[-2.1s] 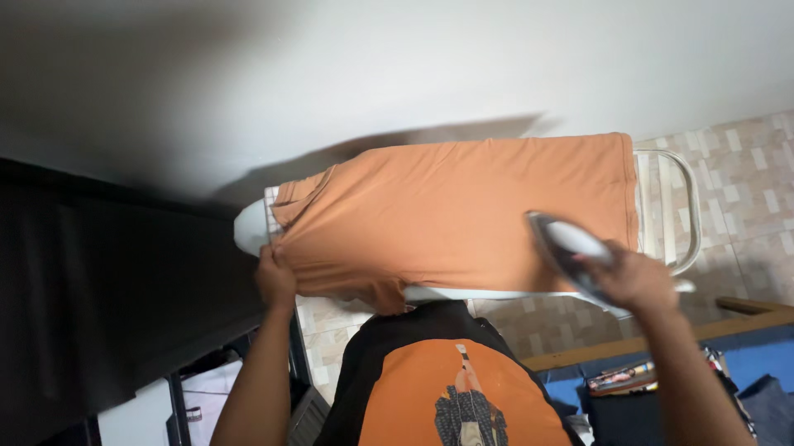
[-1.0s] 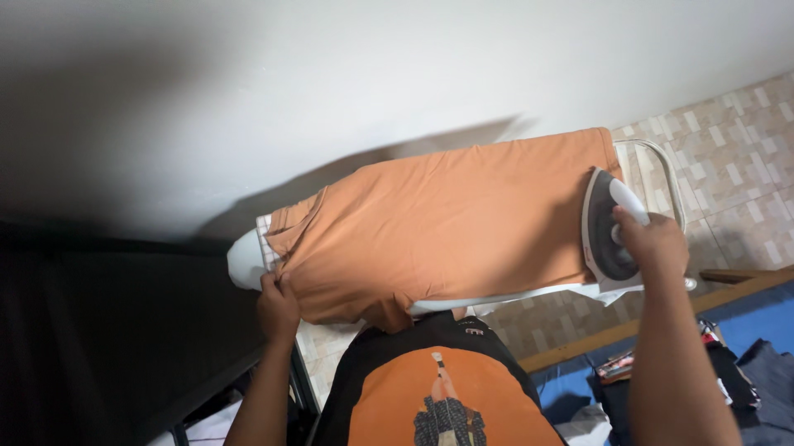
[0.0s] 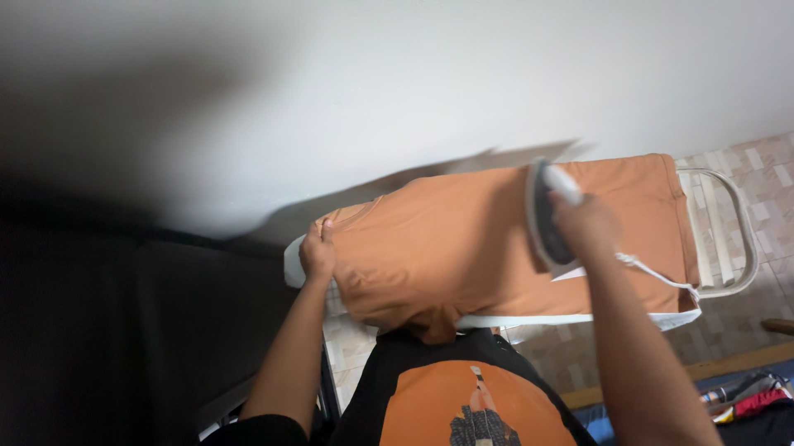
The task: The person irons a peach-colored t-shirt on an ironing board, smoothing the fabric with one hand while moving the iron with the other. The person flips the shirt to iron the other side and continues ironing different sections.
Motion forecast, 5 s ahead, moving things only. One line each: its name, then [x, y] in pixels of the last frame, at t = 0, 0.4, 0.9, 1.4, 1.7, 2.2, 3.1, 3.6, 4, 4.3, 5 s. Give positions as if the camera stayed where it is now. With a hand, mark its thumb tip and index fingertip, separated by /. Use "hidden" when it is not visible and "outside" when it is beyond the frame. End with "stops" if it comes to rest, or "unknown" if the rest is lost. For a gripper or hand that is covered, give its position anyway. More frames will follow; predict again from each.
peach t-shirt: [502, 245] [521, 232] [515, 243] stops
grey and white iron: [555, 217] [478, 222] [494, 222] [620, 241] [655, 228] [585, 301] [476, 297] [490, 257] [409, 254] [407, 282] [394, 264]
left hand: [328, 222]/[323, 226] [326, 224]/[322, 225] [412, 235]/[407, 210] [472, 233]/[471, 199] [469, 233]/[471, 199] [470, 228]/[472, 193] [454, 218]/[456, 193] [383, 227]/[385, 203] [342, 235]/[333, 229] [336, 228]/[328, 226] [331, 218]/[331, 220]
right hand: [553, 192]/[576, 208] [463, 203]/[490, 210] [485, 201]/[503, 215] [614, 225]/[629, 235] [654, 208]/[671, 221] [582, 301]/[603, 297] [465, 302]/[487, 304] [483, 244]/[497, 251] [394, 268]/[416, 261] [386, 301]/[405, 291] [370, 277]/[393, 271]

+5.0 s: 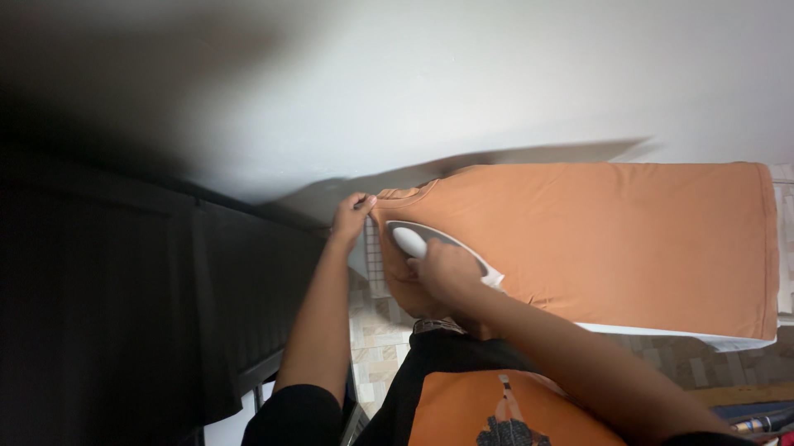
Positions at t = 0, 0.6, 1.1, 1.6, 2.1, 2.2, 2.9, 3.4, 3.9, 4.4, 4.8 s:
peach t-shirt: [573, 245] [577, 244] [569, 239] [569, 239] [569, 239] [569, 239] [569, 239] [569, 239] [594, 233] [611, 215] [623, 222]
grey and white iron: [437, 254] [507, 230] [576, 219] [664, 244] [768, 237] [781, 230] [740, 311] [666, 292] [544, 271] [630, 295] [584, 267]
left hand: [374, 200]/[373, 202] [373, 199]/[366, 200] [471, 228]/[464, 197] [476, 223]/[471, 191] [583, 256]/[598, 222] [600, 263]/[615, 230] [571, 260]/[582, 223] [499, 282]/[503, 253] [402, 196]/[390, 200] [471, 109]/[471, 112] [463, 196]/[443, 162]
right hand: [410, 264]/[434, 262] [494, 220]/[510, 215] [571, 198]/[589, 211] [665, 227]/[682, 244] [774, 211]/[779, 239] [792, 199]/outside [743, 302]/[766, 318] [667, 310]/[679, 293] [536, 284]/[563, 280] [622, 291]/[652, 300] [575, 270]/[603, 261]

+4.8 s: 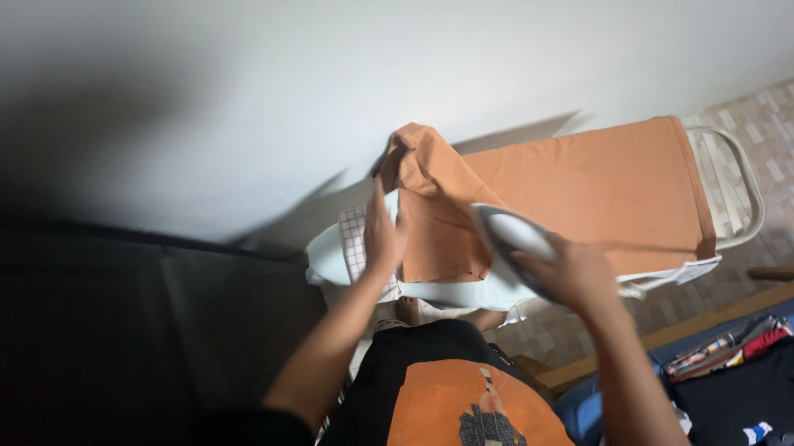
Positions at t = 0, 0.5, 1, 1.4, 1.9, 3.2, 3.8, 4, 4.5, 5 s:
peach t-shirt: [548, 201] [552, 210] [550, 204] [557, 210] [539, 227] [557, 210] [563, 205] [575, 206] [573, 210] [546, 209]
grey and white iron: [524, 250] [459, 234] [454, 233] [449, 274] [453, 249] [452, 239] [469, 253] [487, 269] [712, 241] [648, 257]
left hand: [404, 208]/[376, 181] [416, 273]/[414, 274] [410, 279]/[407, 279] [412, 284]/[409, 282] [438, 338]/[452, 342] [414, 289]/[405, 281] [406, 287]/[401, 283] [408, 278]/[405, 274] [422, 255]/[413, 258] [386, 385]/[379, 395]
right hand: [515, 255]/[540, 240] [441, 234]/[445, 208] [438, 229]/[462, 226] [433, 285]/[457, 273] [434, 244]/[462, 239] [440, 234]/[464, 235] [456, 258]/[482, 260] [475, 278]/[497, 271] [701, 236]/[723, 236] [652, 280]/[657, 258]

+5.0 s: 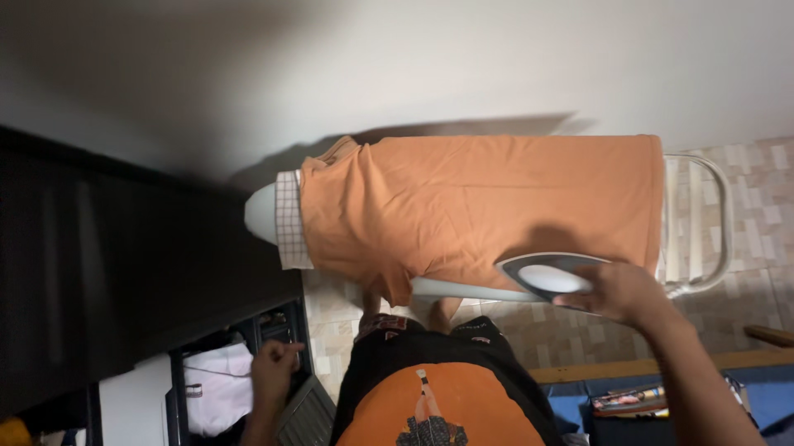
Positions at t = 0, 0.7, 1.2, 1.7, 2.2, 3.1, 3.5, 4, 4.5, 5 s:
peach t-shirt: [481, 211] [463, 220] [479, 228] [482, 246] [493, 233] [484, 226] [475, 226] [484, 226] [475, 229] [469, 237]
grey and white iron: [561, 280] [489, 279] [482, 304] [624, 275] [466, 238] [459, 272] [600, 233] [396, 210] [547, 202] [672, 265]
left hand: [295, 345]/[286, 353] [294, 253]/[288, 258] [300, 258]/[293, 255] [306, 279]/[300, 281] [312, 194]/[304, 196] [308, 196]/[283, 168] [299, 208]/[288, 184] [297, 219]/[292, 199] [295, 210]/[289, 196] [283, 207]/[279, 198]
right hand: [555, 303]/[571, 283] [471, 297]/[509, 296] [459, 324]/[494, 318] [617, 258]/[637, 276] [450, 225]/[485, 241] [444, 276]/[477, 279] [600, 207]/[609, 236] [367, 209]/[390, 215] [546, 170]/[559, 192] [674, 239]/[684, 273]

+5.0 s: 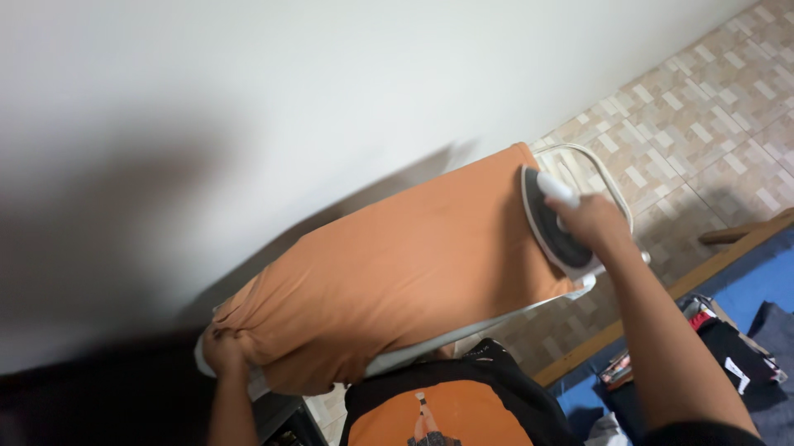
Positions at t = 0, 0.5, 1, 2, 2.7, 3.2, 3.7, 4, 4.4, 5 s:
peach t-shirt: [399, 273] [401, 270] [399, 268] [383, 281] [384, 294] [391, 272] [392, 266] [390, 265] [373, 279] [368, 274]
grey and white iron: [560, 222] [540, 312] [369, 325] [286, 312] [369, 293] [345, 309] [367, 282] [387, 358] [414, 314] [441, 263]
left hand: [228, 323]/[222, 317] [375, 344]/[361, 317] [355, 377]/[340, 362] [346, 404]/[346, 372] [352, 384]/[345, 370] [350, 378]/[339, 367] [342, 377]/[342, 368] [341, 380]/[343, 369] [345, 387]/[331, 372] [376, 329]/[367, 289]
right hand: [548, 202]/[572, 223] [530, 318]/[546, 297] [356, 340]/[378, 321] [299, 302]/[324, 286] [383, 268]/[409, 266] [347, 319]/[372, 299] [371, 275]/[380, 250] [394, 373]/[415, 354] [422, 306]/[450, 300] [447, 250]/[467, 254]

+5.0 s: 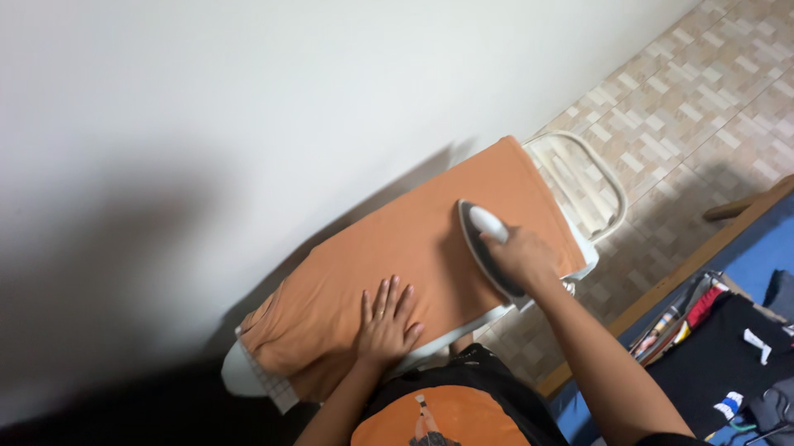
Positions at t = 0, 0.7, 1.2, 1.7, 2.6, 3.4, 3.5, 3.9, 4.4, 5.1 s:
peach t-shirt: [416, 270] [416, 270] [408, 276] [410, 264] [389, 234] [412, 280] [427, 271] [397, 291] stops
grey and white iron: [494, 248] [548, 155] [558, 160] [530, 174] [530, 174] [530, 174] [530, 174] [530, 174] [533, 168] [508, 215]
left hand: [421, 326]/[408, 287] [418, 335]/[401, 293] [253, 366]/[244, 369] [258, 348]/[262, 359] [99, 362]/[113, 339] [276, 438]/[274, 437] [256, 424]/[250, 421] [220, 336]/[216, 340] [217, 350]/[219, 360] [219, 343]/[222, 342]
right hand: [485, 239]/[504, 241] [536, 133]/[560, 149] [559, 134]/[594, 135] [569, 242]/[594, 241] [612, 139]/[607, 136] [587, 306]/[589, 309] [588, 312]/[599, 311] [574, 200]/[588, 199] [553, 136]/[568, 148] [519, 183]/[551, 193]

